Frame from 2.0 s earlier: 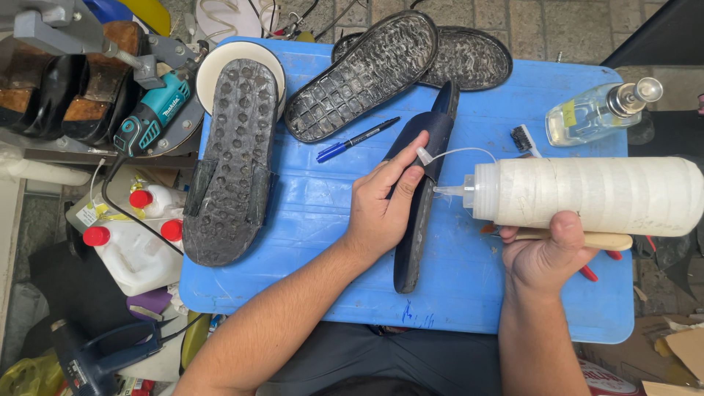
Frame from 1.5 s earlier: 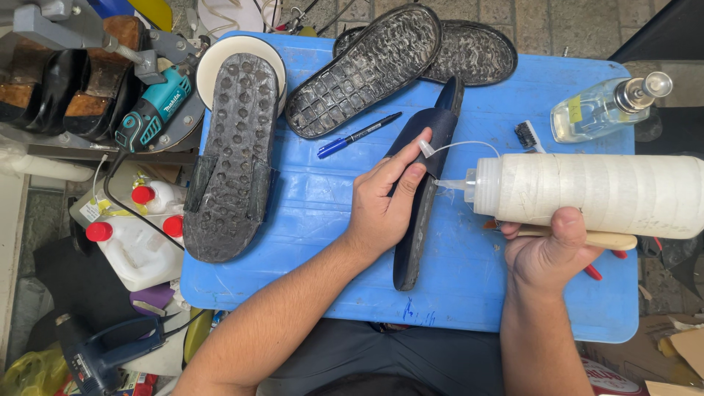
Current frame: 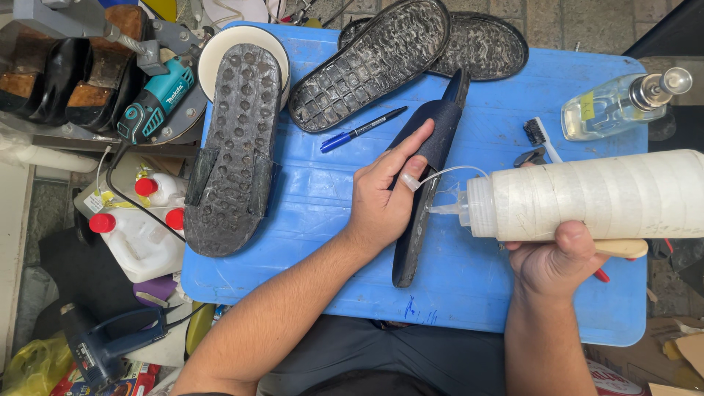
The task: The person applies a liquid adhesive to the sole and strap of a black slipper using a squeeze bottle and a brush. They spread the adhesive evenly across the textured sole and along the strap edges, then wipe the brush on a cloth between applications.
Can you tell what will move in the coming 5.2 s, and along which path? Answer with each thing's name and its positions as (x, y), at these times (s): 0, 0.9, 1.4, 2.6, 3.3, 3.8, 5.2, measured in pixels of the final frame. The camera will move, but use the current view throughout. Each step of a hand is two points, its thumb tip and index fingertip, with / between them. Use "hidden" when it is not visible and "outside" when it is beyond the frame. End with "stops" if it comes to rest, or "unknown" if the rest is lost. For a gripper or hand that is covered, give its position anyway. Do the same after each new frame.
black slide slipper with navy strap: (429, 176) (428, 173) (427, 173) (407, 172) (410, 173) (411, 174) (416, 178)
white plastic squeeze bottle: (592, 198) (580, 211) (571, 215) (519, 92) (529, 93) (518, 101) (518, 101)
flat brush with wooden handle: (600, 247) (603, 259) (597, 261) (492, 166) (494, 184) (523, 192) (485, 229)
left hand: (423, 160)/(427, 123) (422, 155)/(426, 121) (421, 154)/(423, 121) (400, 150)/(403, 116) (407, 150)/(412, 119) (408, 155)/(416, 125) (419, 162)/(425, 132)
right hand: (571, 224)/(577, 177) (561, 245)/(566, 183) (553, 251)/(559, 185) (560, 102)/(497, 81) (564, 119)/(458, 119) (509, 206)/(540, 184) (466, 221)/(522, 224)

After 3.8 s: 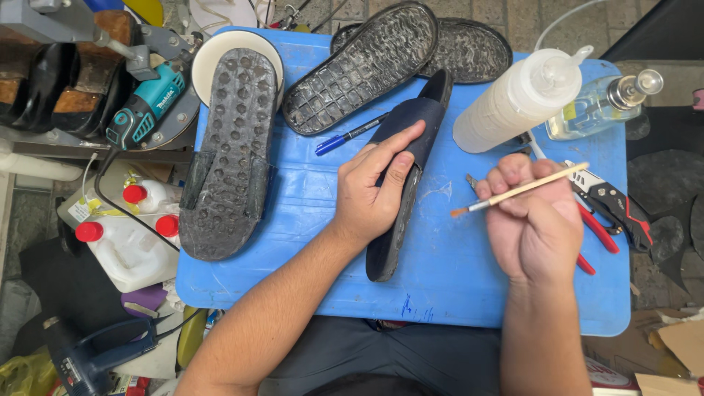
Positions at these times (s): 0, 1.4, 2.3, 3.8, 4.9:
flat brush with wooden handle: (519, 189) (484, 225) (488, 221) (485, 234) (481, 245)
right hand: (506, 203)/(535, 181) (465, 218)/(519, 218) (472, 219)/(520, 214) (468, 232)/(518, 221) (465, 243)/(513, 232)

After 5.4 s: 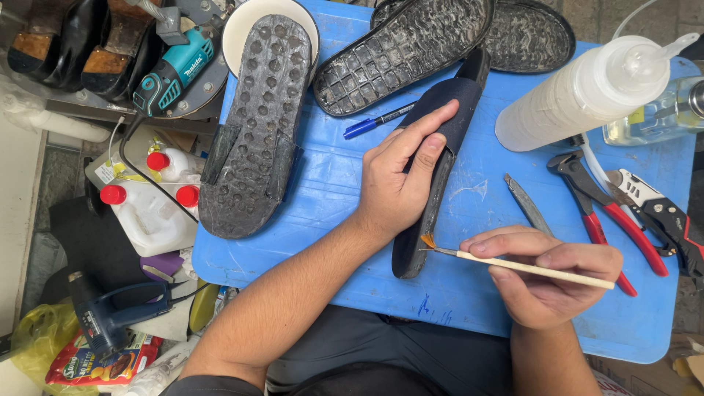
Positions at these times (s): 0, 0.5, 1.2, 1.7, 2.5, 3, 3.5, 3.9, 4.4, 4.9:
black slide slipper with navy strap: (444, 163) (444, 161) (448, 161) (447, 161) (445, 160) (444, 158) (439, 151) stops
flat brush with wooden handle: (515, 265) (513, 279) (537, 217) (532, 212) (512, 260) (503, 291) (509, 225) (493, 264) (497, 296) (515, 294)
left hand: (442, 138)/(449, 104) (442, 136)/(450, 104) (446, 138)/(454, 104) (446, 138)/(454, 105) (444, 137)/(452, 102) (442, 134)/(449, 102) (428, 122)/(437, 91) (422, 118)/(429, 88) (430, 123)/(436, 93) (431, 124)/(436, 94)
right hand: (499, 258)/(559, 253) (498, 274)/(557, 264) (520, 212)/(575, 225) (514, 207)/(567, 219) (496, 255)/(555, 257) (486, 284)/(543, 286) (506, 231)/(537, 230) (485, 265)/(519, 264) (490, 286)/(542, 294) (507, 286)/(565, 289)

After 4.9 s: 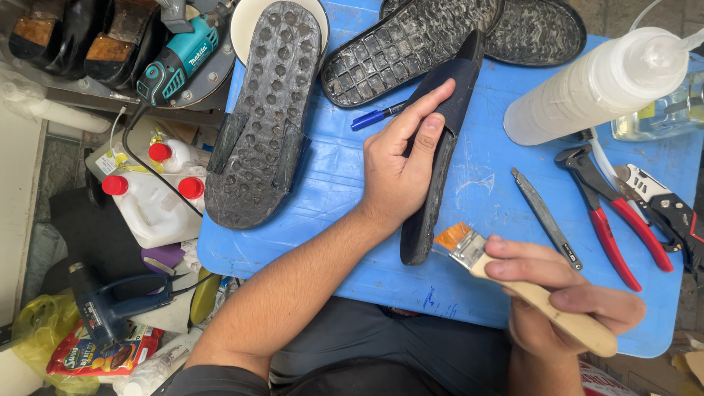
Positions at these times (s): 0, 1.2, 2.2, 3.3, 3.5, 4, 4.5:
black slide slipper with navy strap: (444, 147) (441, 141) (458, 135) (445, 136) (444, 139) (445, 141) (457, 151)
white plastic squeeze bottle: (593, 88) (593, 88) (593, 88) (636, 185) (625, 205) (623, 204) (643, 264)
flat brush with wooden handle: (520, 288) (549, 248) (529, 201) (615, 247) (607, 259) (599, 259) outside
left hand: (440, 116)/(446, 87) (431, 114)/(436, 71) (434, 138)/(458, 113) (427, 129)/(455, 91) (428, 129)/(452, 88) (431, 133)/(452, 81) (446, 127)/(474, 74)
right hand: (513, 280)/(571, 284) (548, 253)/(560, 249) (586, 146)/(530, 151) outside/(612, 163) (655, 254)/(593, 174) (655, 252)/(593, 179) (689, 319)/(616, 215)

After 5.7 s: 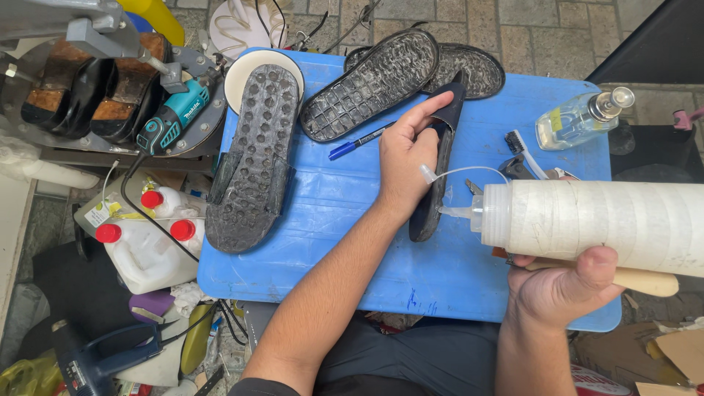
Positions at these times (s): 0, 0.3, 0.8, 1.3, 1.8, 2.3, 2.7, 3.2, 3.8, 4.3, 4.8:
black slide slipper with navy strap: (444, 154) (443, 153) (442, 152) (440, 152) (439, 151) (432, 155) (428, 154) (429, 157) (430, 159) (431, 159) (438, 160)
white plastic squeeze bottle: (600, 223) (594, 230) (590, 235) (589, 239) (587, 241) (545, 207) (516, 145) (514, 120) stops
flat brush with wooden handle: (621, 277) (624, 286) (620, 289) (616, 293) (611, 292) (525, 250) (490, 207) (485, 212) (473, 256) (484, 255) (523, 265)
left hand: (429, 134)/(448, 95) (427, 132)/(446, 93) (427, 130)/(444, 91) (425, 127)/(440, 90) (424, 126)/(437, 90) (423, 129)/(434, 91) (418, 126)/(429, 90) (419, 127)/(427, 93) (420, 129)/(428, 94) (421, 128)/(430, 93) (426, 135)/(436, 96)
right hand: (604, 245)/(568, 194) (603, 254)/(569, 201) (596, 260)/(563, 204) (590, 267)/(564, 208) (585, 268)/(570, 208) (580, 221)/(547, 192) (543, 153)/(504, 138) (518, 166)/(494, 178) (469, 259)/(485, 244) (486, 249)/(494, 246) (509, 255)/(525, 247)

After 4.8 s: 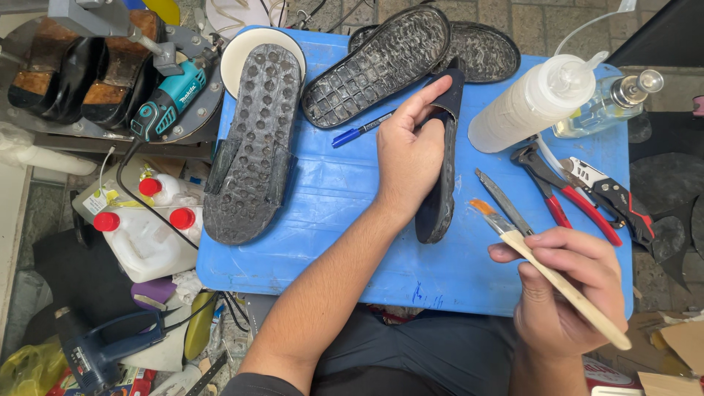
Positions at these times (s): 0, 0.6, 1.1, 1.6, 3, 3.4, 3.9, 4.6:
black slide slipper with navy strap: (448, 151) (450, 153) (449, 154) (449, 154) (463, 154) (465, 155) (457, 165) (451, 228)
flat brush with wooden handle: (541, 267) (518, 280) (515, 278) (508, 295) (493, 310) (492, 307) (545, 227) (539, 220)
left hand: (435, 124)/(447, 81) (437, 125)/(449, 82) (436, 126)/(448, 84) (437, 123)/(447, 86) (452, 114)/(460, 76) (454, 112)/(461, 75) (456, 126)/(452, 85) (437, 229)/(425, 166)
right hand: (526, 256)/(543, 248) (498, 255)/(510, 255) (497, 255)/(508, 258) (490, 270)/(502, 273) (482, 303)/(488, 297) (481, 307)/(486, 294) (571, 230)/(558, 219) (552, 240)/(546, 228)

